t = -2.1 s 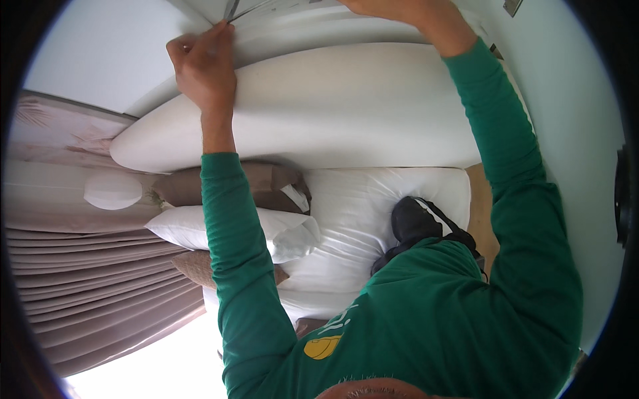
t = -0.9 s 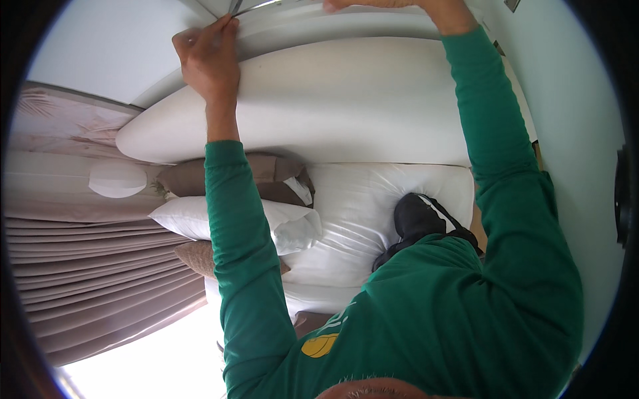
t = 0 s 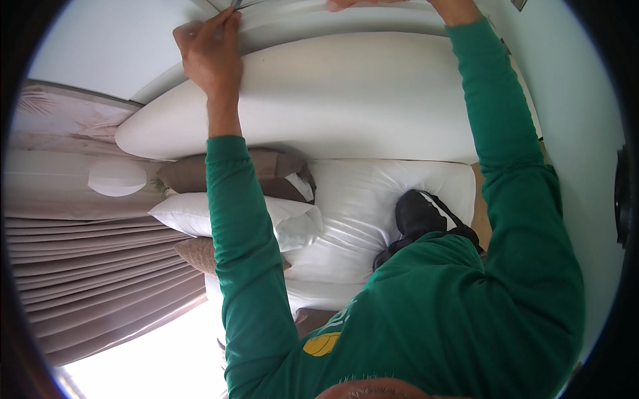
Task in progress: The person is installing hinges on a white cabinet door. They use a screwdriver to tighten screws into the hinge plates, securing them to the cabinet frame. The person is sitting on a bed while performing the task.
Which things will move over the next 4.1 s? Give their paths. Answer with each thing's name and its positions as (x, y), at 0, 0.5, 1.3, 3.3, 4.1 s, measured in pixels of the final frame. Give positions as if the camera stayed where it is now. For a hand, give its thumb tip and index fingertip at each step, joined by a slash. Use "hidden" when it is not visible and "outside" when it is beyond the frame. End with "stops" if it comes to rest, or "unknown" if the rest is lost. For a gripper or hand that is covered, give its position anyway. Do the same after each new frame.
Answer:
black and yellow screwdriver: (252, 4) (251, 4) hidden outside outside
left hand: (239, 17)/(228, 11) (239, 16)/(229, 9) (244, 16)/(235, 8) outside (244, 0)/outside

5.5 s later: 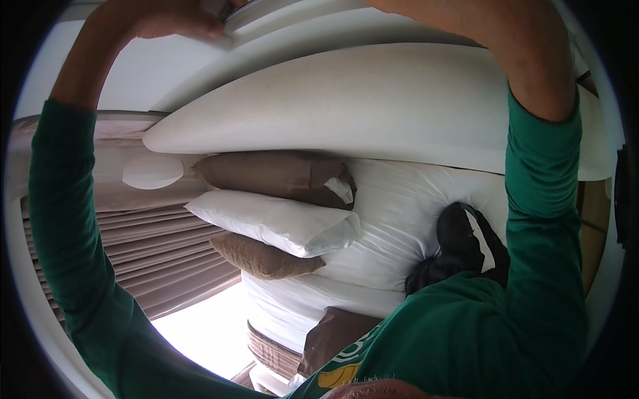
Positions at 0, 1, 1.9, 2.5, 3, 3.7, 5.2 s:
left hand: (224, 38)/(239, 2) outside (229, 4)/outside (216, 25)/outside (216, 22)/outside (218, 31)/(207, 24) (242, 25)/(233, 21)

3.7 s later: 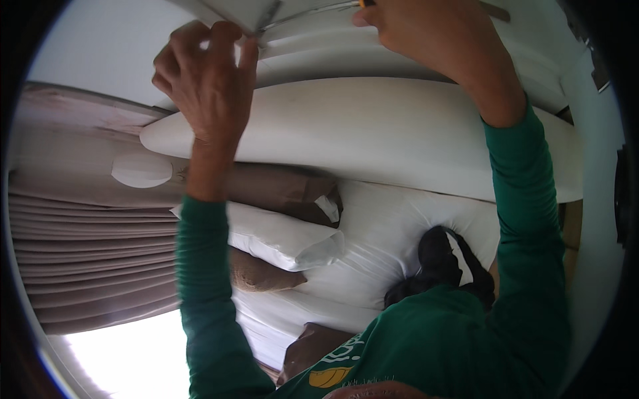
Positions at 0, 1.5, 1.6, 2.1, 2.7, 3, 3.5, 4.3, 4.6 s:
black and yellow screwdriver: (357, 4) (358, 7) (361, 11) (360, 7) (350, 7) (366, 20) (346, 12) (346, 14) (340, 13)
left hand: (249, 43)/(242, 34) (270, 41)/(262, 36) (272, 41)/(263, 36) (273, 36)/(264, 34) (276, 37)/(268, 36) (275, 37)/(267, 35) (277, 38)/(268, 37) (278, 38)/(267, 38) (272, 40)/(264, 41)
right hand: (379, 12)/(398, 14) (374, 18)/(396, 14) (371, 21)/(395, 15) (369, 12)/outside (364, 12)/(377, 11) (375, 27)/(387, 9) (369, 8)/(386, 5) (358, 26)/(377, 23) (359, 18)/(369, 13)

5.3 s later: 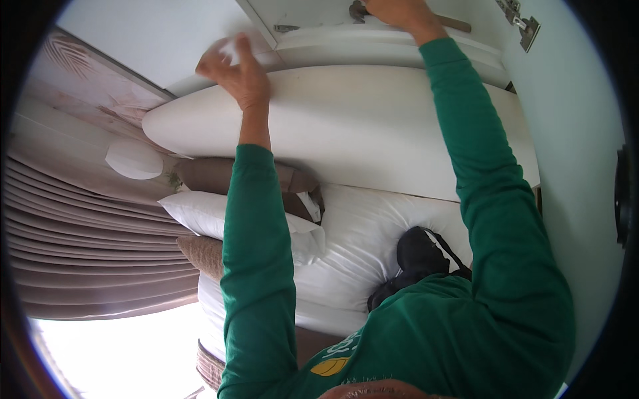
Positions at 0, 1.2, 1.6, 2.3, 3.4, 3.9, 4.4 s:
black and yellow screwdriver: hidden (340, 1) (346, 1) outside (299, 4) (288, 1) hidden
white cabinet door: (155, 40) (139, 35) (153, 55) (112, 111) (103, 126) stops
small gray cabinet latch: (287, 28) (287, 28) (287, 28) (287, 28) (278, 31) (276, 19) (275, 16)
left hand: (250, 38)/(226, 42) (248, 22)/(164, 18) outside (130, 122)/(64, 129) (281, 35)/(252, 32) (276, 38)/(248, 39) (276, 34)/(253, 34)
right hand: outside (349, 4)/(358, 2) (350, 2)/(360, 1) outside (288, 31)/(293, 28) (283, 21)/(285, 16) outside

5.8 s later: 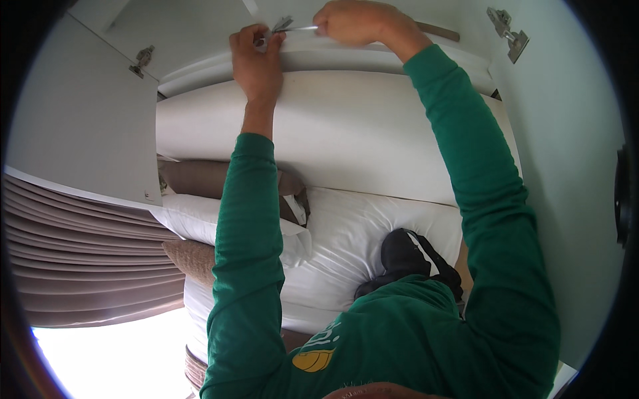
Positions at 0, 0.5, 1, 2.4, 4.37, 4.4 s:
black and yellow screwdriver: (318, 28) (316, 28) (319, 31) (340, 20) (364, 14) (360, 15)
left hand: (284, 35)/(267, 31) (286, 35)/(267, 31) (285, 36)/(268, 34) (313, 29)/(315, 22) stops
right hand: (327, 27)/(335, 30) (332, 27)/(330, 36) (332, 31)/(333, 41) (349, 19)/(360, 21) (388, 18)/(399, 0) (387, 20)/(399, 3)

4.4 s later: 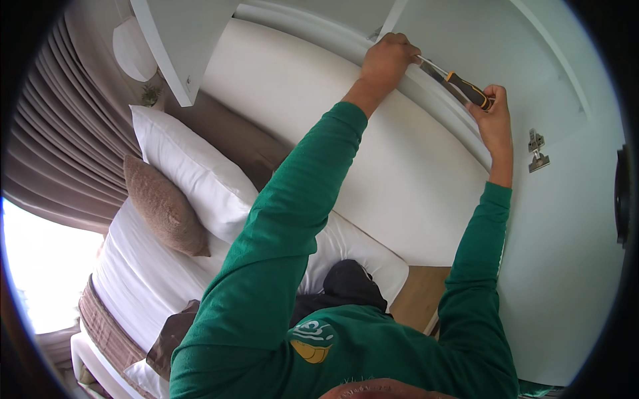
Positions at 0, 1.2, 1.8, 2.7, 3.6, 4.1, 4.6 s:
black and yellow screwdriver: (454, 80) (449, 77) (455, 74) (447, 79) (457, 72) (437, 72) (436, 88)
small gray cabinet latch: hidden hidden hidden (396, 41) (396, 39) (407, 41) (425, 55)
left hand: (418, 61)/(418, 56) (409, 55)/(415, 50) (389, 47)/(392, 40) (390, 49)/(387, 40) (390, 50)/(390, 45) (401, 48)/(398, 42) (419, 54)/(417, 51)
right hand: (471, 97)/(483, 91) (467, 96)/(477, 84) (477, 92)/(479, 84) (464, 91)/(466, 83) (464, 85)/(467, 83) (440, 81)/(440, 79) (443, 82)/(442, 73)

